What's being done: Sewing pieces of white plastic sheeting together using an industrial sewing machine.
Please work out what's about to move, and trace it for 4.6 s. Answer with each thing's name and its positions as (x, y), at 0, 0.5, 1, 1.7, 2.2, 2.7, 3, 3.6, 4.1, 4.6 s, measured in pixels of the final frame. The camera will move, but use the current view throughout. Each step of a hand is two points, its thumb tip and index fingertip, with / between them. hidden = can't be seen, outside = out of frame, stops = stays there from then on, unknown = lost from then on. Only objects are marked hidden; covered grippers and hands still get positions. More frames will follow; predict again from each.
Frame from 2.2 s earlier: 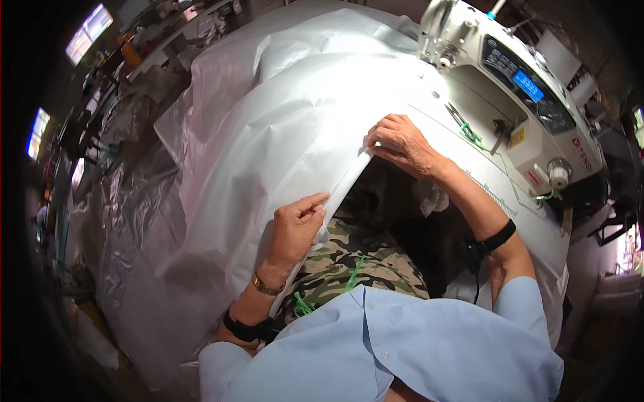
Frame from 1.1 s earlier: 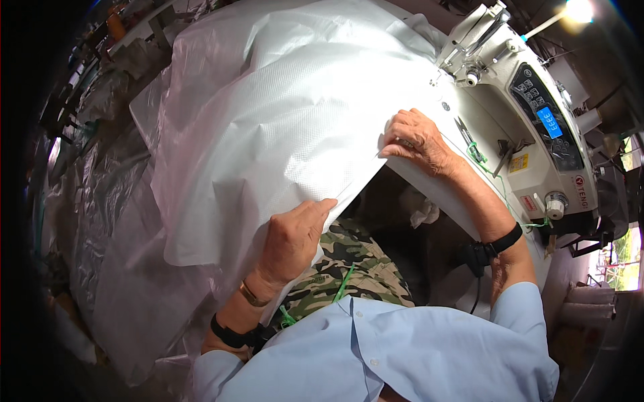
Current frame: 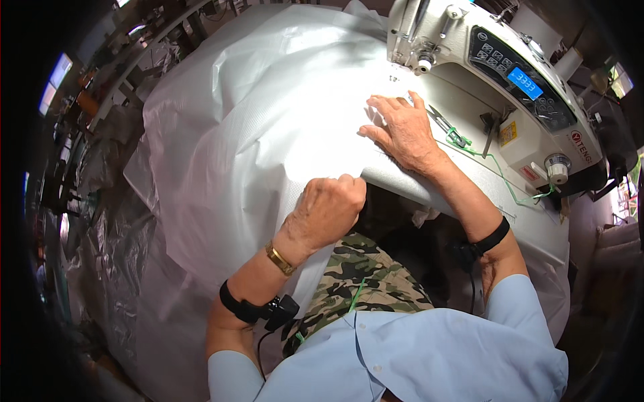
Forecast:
white plastic sheeting with clear liner: (262, 141) (251, 132) (256, 131) (272, 124) (274, 121) (273, 129) (274, 132) (319, 169) (325, 187) (319, 179)
left hand: (352, 193)/(345, 200) (376, 117)/(371, 113) (297, 122)/(303, 104) (299, 120)/(305, 103) (298, 121)/(305, 104) (297, 119)/(304, 104) (295, 120)/(301, 105) (290, 117)/(295, 106) (362, 264)/(334, 189) (370, 275)/(360, 255)
right hand: (363, 131)/(374, 103) (386, 113)/(378, 92) (386, 114)/(391, 87) (301, 226)/(299, 225) (303, 219)/(308, 218) (289, 220)/(285, 205) (290, 221)/(283, 206) (416, 275)/(407, 282) (398, 252)/(410, 248) (362, 246)/(356, 215)

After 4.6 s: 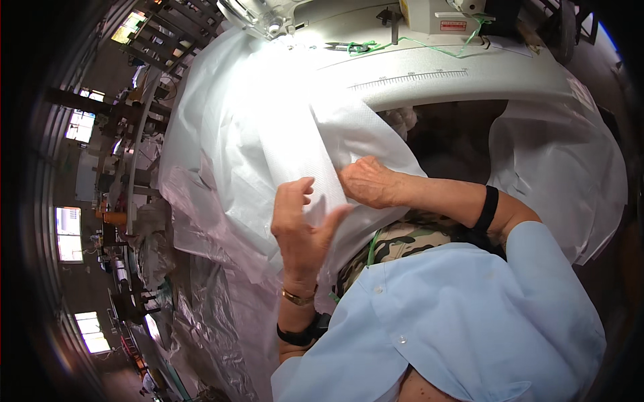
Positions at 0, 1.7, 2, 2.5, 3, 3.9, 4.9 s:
white plastic sheeting with clear liner: (267, 151) (266, 166) (261, 171) (247, 181) (236, 157) (240, 184) (239, 183)
left hand: (337, 198)/(315, 185) (314, 205)/(319, 208) (310, 204)/(313, 210) (315, 213)/(321, 214) (226, 212)/(230, 210) (315, 227)/(316, 227) (304, 237)/(292, 219)
right hand: (352, 184)/(330, 162) (357, 218)/(357, 211) (404, 169)/(412, 167) (327, 249)/(331, 239) (297, 180)/(298, 151) (313, 199)/(314, 191) (305, 216)/(308, 207)

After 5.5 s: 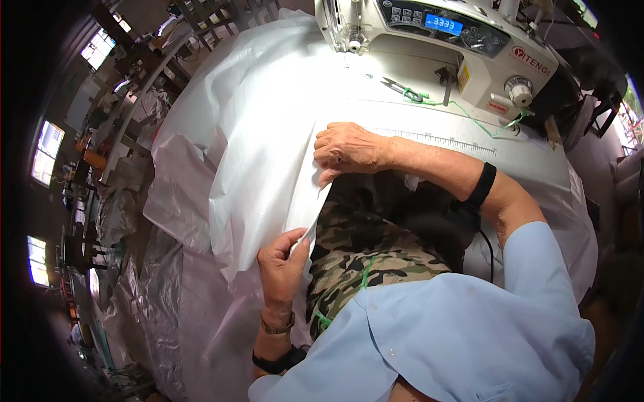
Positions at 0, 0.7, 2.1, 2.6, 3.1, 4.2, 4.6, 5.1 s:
white plastic sheeting with clear liner: (252, 151) (267, 139) (253, 114) (264, 118) (258, 111) (256, 108) (267, 131) (267, 131)
left hand: (307, 240)/(307, 230) (326, 247)/(330, 238) (344, 101)/(337, 105) (341, 121)/(342, 115) (340, 100)/(340, 97) (298, 99)/(307, 85) (249, 102)/(233, 92) (242, 110)/(236, 105)
right hand: (326, 191)/(337, 166) (331, 122)/(338, 98) (354, 96)/(347, 90) (357, 93)/(350, 91) (355, 96)/(349, 91) (357, 97)/(353, 90) (360, 99)/(355, 86) (347, 99)/(350, 99)

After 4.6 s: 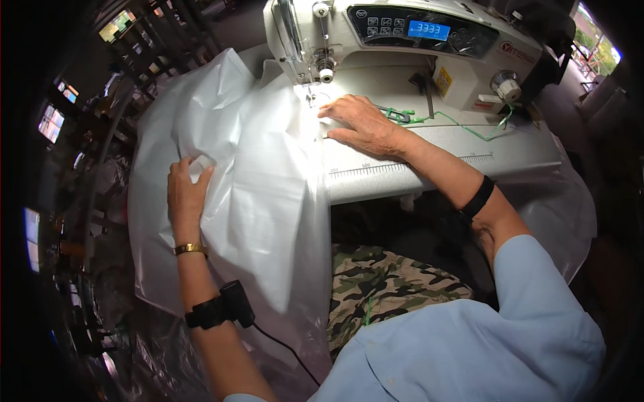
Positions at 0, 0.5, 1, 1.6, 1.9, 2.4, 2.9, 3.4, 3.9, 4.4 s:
white plastic sheeting with clear liner: (236, 196) (236, 196) (216, 228) (224, 222) (255, 227) (249, 241) (240, 249) (250, 255) (228, 238) (227, 240)
left hand: (206, 166)/(186, 158) (202, 177)/(193, 171) (163, 247)/(154, 239) (264, 271)/(256, 269) (255, 263)/(251, 263) (306, 297)/(311, 302) (170, 307)/(166, 300) (314, 283)/(311, 275) (177, 330)/(175, 325) (242, 313)/(239, 308)
right hand: (331, 134)/(321, 118) (318, 137)/(320, 136) (325, 150)/(323, 142) (321, 297)/(342, 292) (382, 271)/(377, 285) (380, 282)/(358, 293) (375, 293)/(356, 296) (367, 297)/(351, 298) (399, 278)/(373, 278) (362, 290)/(365, 288)

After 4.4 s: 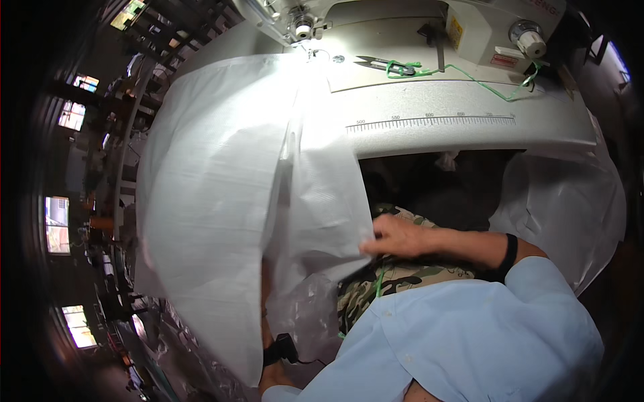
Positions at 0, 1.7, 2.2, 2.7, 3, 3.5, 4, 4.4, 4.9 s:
white plastic sheeting with clear liner: (247, 191) (261, 182) (261, 190) (257, 198) (259, 200) (266, 191) (264, 190) (256, 189) (253, 171)
left hand: (261, 261)/(259, 257) (239, 190)/(242, 192) (337, 213)/(328, 207) (317, 219)/(312, 203) (319, 216)/(310, 212) (315, 213)/(322, 218) (315, 208)/(320, 214) (321, 205)/(328, 202) (321, 208)/(324, 214)
right hand: (367, 248)/(373, 247) (357, 208)/(346, 199) (354, 223)/(341, 211) (358, 230)/(358, 233) (347, 248)/(357, 248) (330, 254)/(331, 246) (385, 209)/(405, 202) (359, 227)/(367, 225) (325, 252)/(337, 246)

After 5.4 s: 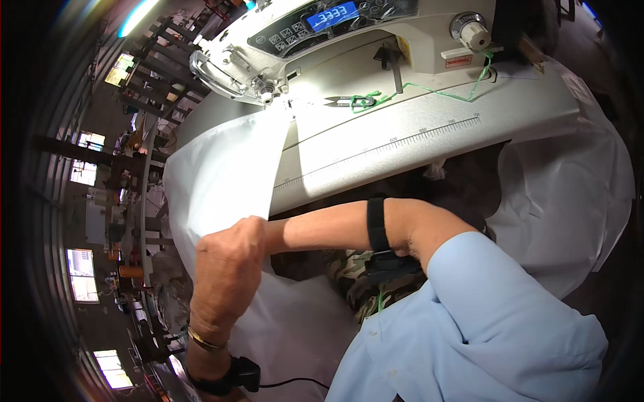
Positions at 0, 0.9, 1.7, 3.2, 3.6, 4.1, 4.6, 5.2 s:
white plastic sheeting with clear liner: (231, 196) (233, 238) (237, 240) (237, 238) (248, 237) (250, 239) (249, 237) (244, 236)
left hand: (257, 238)/(254, 238) (303, 257)/(305, 263) (302, 258)/(301, 255) (298, 260)/(287, 238) (354, 232)/(348, 213) (345, 240)/(338, 220) (335, 236)/(328, 222) (307, 213)/(304, 204)
right hand: (235, 255)/(230, 257) (302, 138)/(302, 135) (301, 121)/(294, 122) (298, 128)/(293, 128) (296, 130)/(289, 123) (301, 138)/(301, 121) (298, 138)/(296, 121) (295, 135)/(295, 121)

